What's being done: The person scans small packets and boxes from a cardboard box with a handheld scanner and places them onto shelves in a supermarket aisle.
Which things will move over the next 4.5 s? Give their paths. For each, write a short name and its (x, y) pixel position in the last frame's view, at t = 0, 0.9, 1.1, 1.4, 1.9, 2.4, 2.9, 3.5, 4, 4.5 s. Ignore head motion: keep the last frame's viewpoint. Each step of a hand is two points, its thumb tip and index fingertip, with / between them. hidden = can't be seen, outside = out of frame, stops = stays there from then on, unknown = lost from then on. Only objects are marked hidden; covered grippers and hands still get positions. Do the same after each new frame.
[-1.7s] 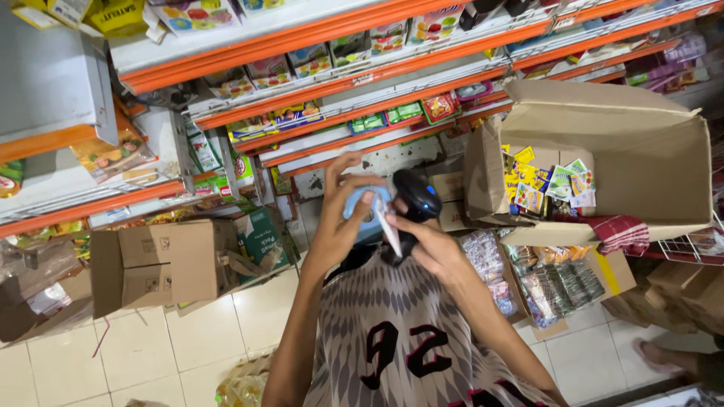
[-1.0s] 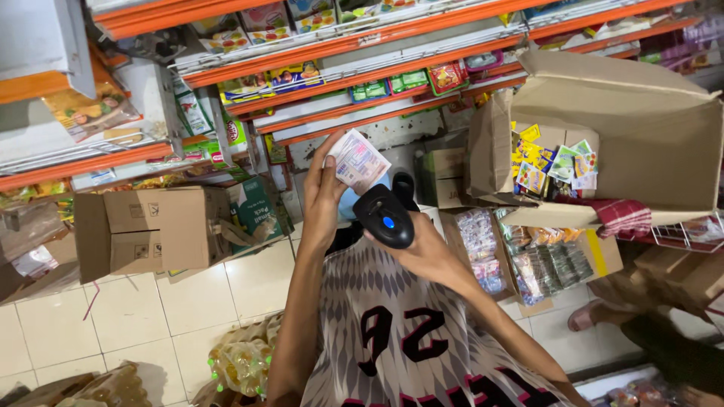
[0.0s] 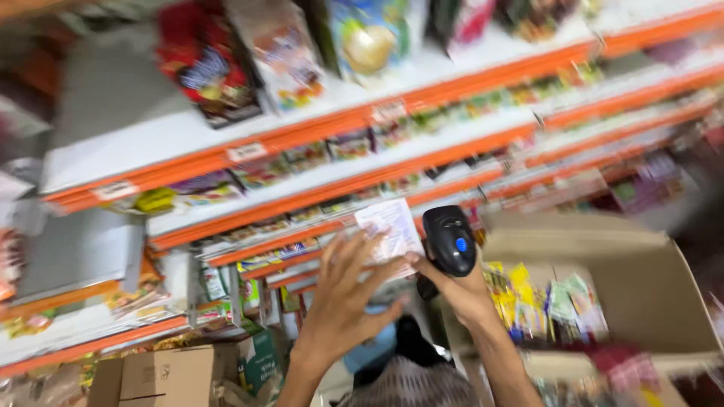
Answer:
black handheld barcode scanner: (449, 241) (363, 126) (358, 133) (456, 195) (601, 276) (544, 292) (533, 298) (566, 305) (574, 305) (596, 304)
pale Nutrijell jelly powder packet: (390, 235) (279, 24) (286, 12) stops
pale Nutrijell jelly powder packet: (534, 300) (534, 300) (534, 300) (534, 300) (534, 300) (534, 300) (534, 300) (530, 311) (519, 320) (524, 308)
left hand: (399, 298)/(401, 261) (268, 31)/outside (279, 36)/outside (381, 116)/(379, 120) (524, 325)/(534, 320) (493, 331)/(497, 325) (509, 322)/(511, 316) (531, 304)/(514, 285) (534, 324)/(531, 291) (498, 296)/(495, 309)
right hand: (411, 260)/(428, 240) (335, 135)/(340, 109) (332, 141)/(336, 97) (401, 187)/(406, 159) (584, 281)/(589, 284) (526, 301)/(563, 294) (522, 304)/(551, 304) (540, 315)/(564, 308) (545, 315)/(559, 311) (555, 311)/(571, 316)

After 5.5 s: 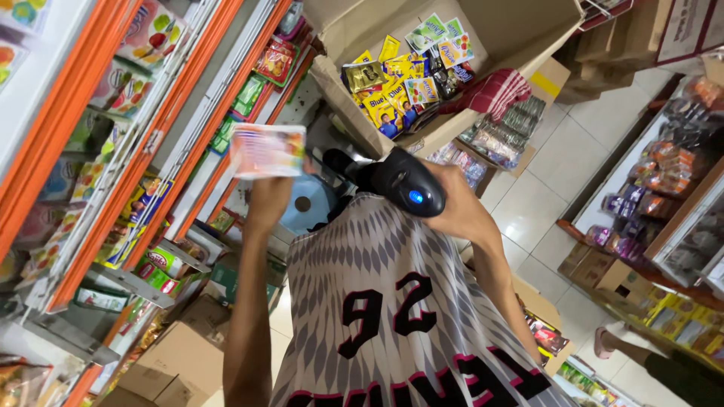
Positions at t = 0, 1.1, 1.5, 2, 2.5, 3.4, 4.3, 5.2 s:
black handheld barcode scanner: (407, 184) (359, 209) (267, 227) (178, 212) outside outside (67, 152) (383, 92)
pale Nutrijell jelly powder packet: (268, 151) (280, 224) (249, 279) (107, 297) outside outside hidden hidden
left hand: (283, 141)/(290, 156) (248, 236)/(251, 238) (219, 293)/(227, 290) (163, 346)/(105, 339) outside unknown
right hand: (409, 205)/(403, 176) (374, 224)/(367, 208) (269, 262)/(270, 241) (176, 273)/(177, 242) outside outside (22, 158)/outside (383, 108)/(390, 100)

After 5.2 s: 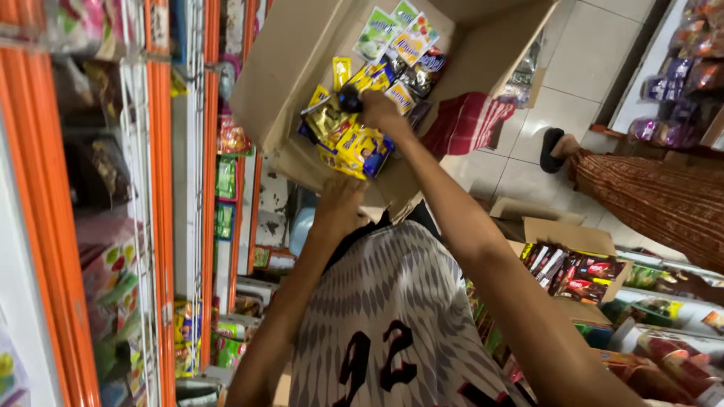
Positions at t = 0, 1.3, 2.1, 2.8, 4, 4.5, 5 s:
black handheld barcode scanner: (351, 99) (477, 67) (408, 175) (434, 237) (477, 153) (568, 63) (557, 107)
red-black packet with gold sachet: (322, 120) (434, 69) (358, 185) (387, 219) (352, 26) stops
small white-lilac sachets: hidden hidden hidden hidden (396, 128) (392, 121) (359, 108)
left hand: (367, 219)/(366, 179) (378, 190)/(370, 164) (336, 210)/(339, 194) (375, 266)/(372, 238) (382, 140)/(371, 106) (381, 131)/(381, 127) (351, 125)/(347, 119)
right hand: (357, 118)/(361, 104) (450, 96)/(458, 82) (388, 199)/(401, 195) (397, 268)/(411, 246) (471, 166)/(469, 141) (536, 75)/(553, 59) (526, 93)/(558, 65)

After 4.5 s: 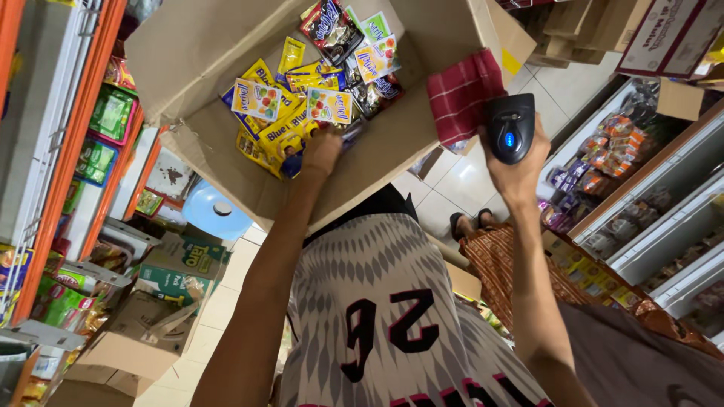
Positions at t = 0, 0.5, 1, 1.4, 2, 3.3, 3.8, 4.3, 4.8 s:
black handheld barcode scanner: (510, 128) (491, 165) (456, 182) (486, 195) (453, 183) (385, 220) (332, 255) (363, 267) (355, 260)
red-black packet with gold sachet: hidden hidden hidden hidden hidden (306, 266) (269, 304) (276, 310) (274, 298)
small white-lilac sachets: (348, 133) (316, 109) (286, 116) (296, 109) (289, 137) stops
left hand: (335, 140)/(335, 136) (303, 125)/(300, 117) (340, 151)/(335, 133) (315, 133)/(306, 127) (342, 119)/(353, 102) (319, 302)/(309, 302) (312, 329)/(272, 330) (269, 334)/(241, 324) (321, 352)/(238, 327)
right hand: (481, 130)/(499, 120) (468, 143)/(500, 126) (445, 175)/(452, 164) (472, 187)/(480, 175) (443, 181)/(454, 154) (353, 265)/(371, 240) (307, 287)/(319, 267) (315, 304)/(337, 283) (319, 296)/(327, 275)

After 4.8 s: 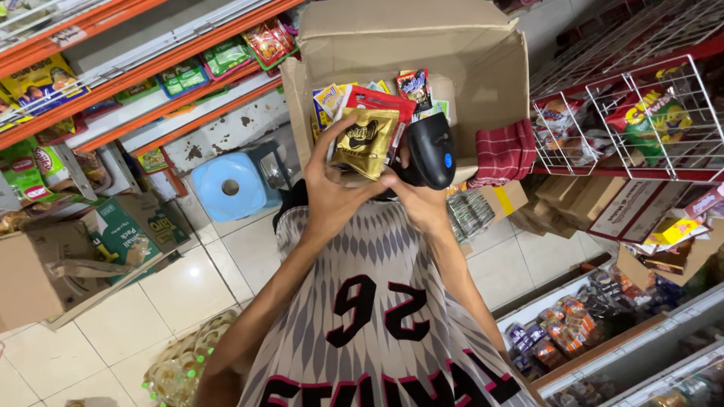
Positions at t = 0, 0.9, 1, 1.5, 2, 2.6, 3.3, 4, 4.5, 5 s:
black handheld barcode scanner: (431, 151) (401, 199) (413, 191) (409, 52) outside outside outside (408, 44) (477, 96) (461, 163)
red-black packet with gold sachet: (414, 89) (414, 89) (414, 89) (414, 89) (414, 89) (414, 89) (414, 89) (414, 89) (414, 89) (422, 104)
red-black packet with gold sachet: (371, 133) (333, 113) (348, 111) (348, 110) (293, 11) outside outside hidden hidden hidden
left hand: (391, 179)/(354, 118) (362, 150)/(325, 107) (347, 148)/(329, 107) (337, 120)/(311, 44) outside outside outside outside (354, 57)/(357, 16) (430, 106)/(428, 99)
right hand: (382, 172)/(399, 159) (377, 211)/(385, 211) (387, 202)/(393, 198) (380, 102)/(381, 73) (315, 26)/outside outside outside (381, 44)/(386, 36) (448, 88)/(454, 93) (441, 156)/(436, 166)

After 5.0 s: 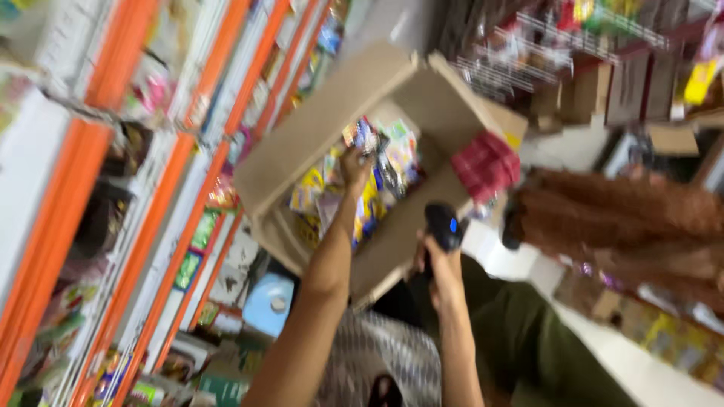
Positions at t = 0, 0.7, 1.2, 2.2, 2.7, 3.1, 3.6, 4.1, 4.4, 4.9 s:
black handheld barcode scanner: (442, 227) (411, 190) (253, 242) (283, 285) (306, 322) (291, 267) (178, 205) (199, 198) (144, 213) (133, 206)
red-black packet with gold sachet: (364, 138) (374, 206) (241, 260) (262, 299) (253, 282) (257, 282) (155, 229) (166, 214) (139, 218) (123, 220)
left hand: (374, 153)/(368, 148) (349, 220)/(337, 203) (229, 330)/(193, 340) (254, 347)/(240, 331) (249, 331)/(231, 321) (260, 342)/(229, 319) (91, 307)/(41, 314) (141, 295)/(109, 288) (109, 286)/(89, 279) (110, 259)/(108, 265)
right hand: (421, 234)/(424, 246) (385, 211)/(396, 190) (243, 280)/(241, 251) (277, 313)/(280, 299) (308, 349)/(328, 350) (274, 302)/(276, 281) (178, 247)/(183, 224) (176, 230)/(184, 214) (120, 245)/(131, 225) (108, 241)/(105, 213)

